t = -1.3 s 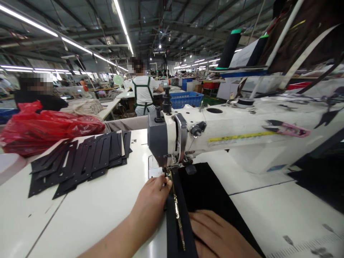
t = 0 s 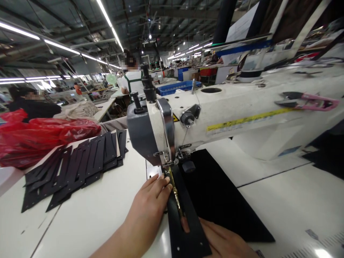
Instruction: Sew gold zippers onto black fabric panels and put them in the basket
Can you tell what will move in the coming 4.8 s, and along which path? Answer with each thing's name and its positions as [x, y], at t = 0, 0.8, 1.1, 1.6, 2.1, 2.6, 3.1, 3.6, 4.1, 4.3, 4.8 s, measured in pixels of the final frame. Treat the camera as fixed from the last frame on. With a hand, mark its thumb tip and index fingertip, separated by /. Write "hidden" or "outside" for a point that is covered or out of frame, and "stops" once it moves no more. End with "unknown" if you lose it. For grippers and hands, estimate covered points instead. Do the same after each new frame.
black fabric panel with gold zipper: [204, 202] [199, 183] [197, 177] [193, 189] [195, 191] [198, 187] [200, 185] [201, 179] [197, 170] [197, 168] [197, 168]
left hand: [169, 194]/[175, 187] [162, 183]/[170, 179] [158, 195]/[171, 181] [164, 202]/[175, 189] [168, 198]/[176, 190] [165, 201]/[176, 188] [170, 211]/[178, 201] [171, 199]/[177, 192] [168, 188]/[175, 182] [169, 182]/[176, 181] [164, 193]/[173, 186]

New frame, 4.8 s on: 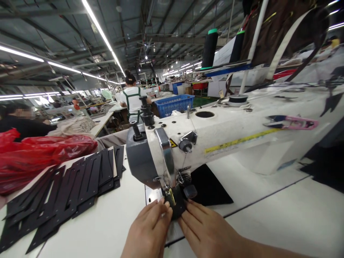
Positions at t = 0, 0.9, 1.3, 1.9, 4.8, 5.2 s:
black fabric panel with gold zipper: [199, 188] [195, 183] [195, 183] [195, 180] [218, 237] [216, 237]
left hand: [166, 222]/[175, 212] [167, 210]/[174, 204] [166, 205]/[171, 207] [165, 204]/[171, 207] [167, 218]/[170, 209] [159, 201]/[164, 202]
right hand: [185, 226]/[173, 216] [177, 202]/[168, 199] [177, 200]/[170, 200] [178, 201]/[174, 205] unknown

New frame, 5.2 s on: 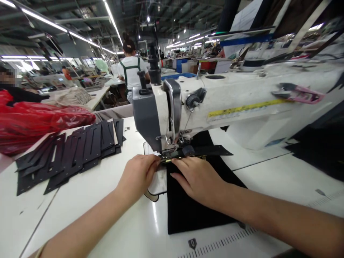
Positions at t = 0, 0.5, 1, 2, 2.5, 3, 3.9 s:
black fabric panel with gold zipper: [202, 188] [198, 180] [199, 182] [196, 174] [188, 179] [188, 188] [197, 189]
left hand: [156, 162]/[160, 164] [160, 173]/[166, 168] [161, 169]/[164, 168] [157, 163]/[162, 166] [159, 184]/[165, 178] [159, 195]/[166, 180] [178, 174]/[180, 168]
right hand: [174, 175]/[172, 169] [176, 168]/[169, 162] [174, 166]/[168, 163] [174, 163]/[166, 160] [199, 203]/[190, 180] unknown

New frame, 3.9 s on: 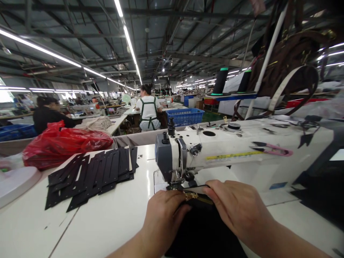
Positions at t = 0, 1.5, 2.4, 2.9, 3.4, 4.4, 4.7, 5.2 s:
black fabric panel with gold zipper: [202, 219] [206, 226] [208, 231] [210, 232] [209, 227] [208, 227] [203, 226] [202, 224]
left hand: [187, 205]/[189, 199] [177, 227]/[188, 226] [173, 223]/[183, 214] [176, 220]/[180, 217] [172, 221]/[179, 196] [175, 216]/[180, 199] [175, 217]/[178, 199] [173, 223]/[181, 207]
right hand: [209, 189]/[208, 196] [199, 195]/[195, 187] [210, 176]/[212, 184] [205, 179]/[207, 182] [190, 203]/[181, 190] [188, 200]/[180, 192] [180, 237]/[183, 218] [193, 222]/[182, 214]

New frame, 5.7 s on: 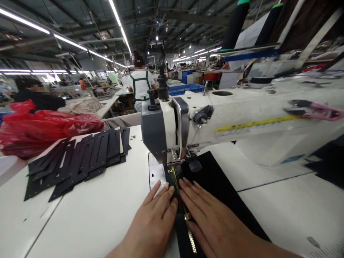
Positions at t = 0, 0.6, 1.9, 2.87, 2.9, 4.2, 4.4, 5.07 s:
black fabric panel with gold zipper: [203, 201] [198, 193] [196, 187] [199, 189] [199, 189] [199, 184] [199, 184] [203, 185]
left hand: [174, 212]/[180, 203] [170, 190]/[178, 187] [172, 206]/[185, 199] [175, 208]/[188, 203] [175, 208]/[188, 204] [172, 208]/[189, 205] [172, 208]/[188, 206] [171, 221]/[183, 211]
right hand: [190, 218]/[177, 193] [184, 196]/[174, 180] [179, 169]/[181, 174] [176, 168]/[181, 168] [176, 168]/[181, 168] [174, 164]/[180, 165] [173, 163]/[179, 163] [193, 224]/[179, 210]

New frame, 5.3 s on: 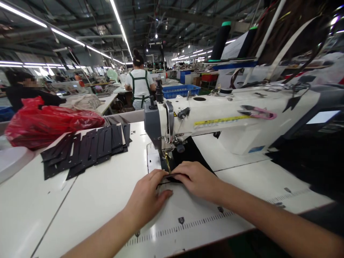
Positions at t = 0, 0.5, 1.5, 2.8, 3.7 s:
black fabric panel with gold zipper: [186, 161] [186, 164] [184, 159] [182, 154] [180, 153]
left hand: [168, 189]/[170, 176] [165, 182]/[171, 182] [166, 175]/[170, 175] [163, 164]/[166, 163] [163, 161]/[164, 163]
right hand: [176, 176]/[169, 179] [173, 183]/[167, 182] [173, 172]/[167, 172] [176, 160]/[167, 164] [171, 159]/[166, 164]

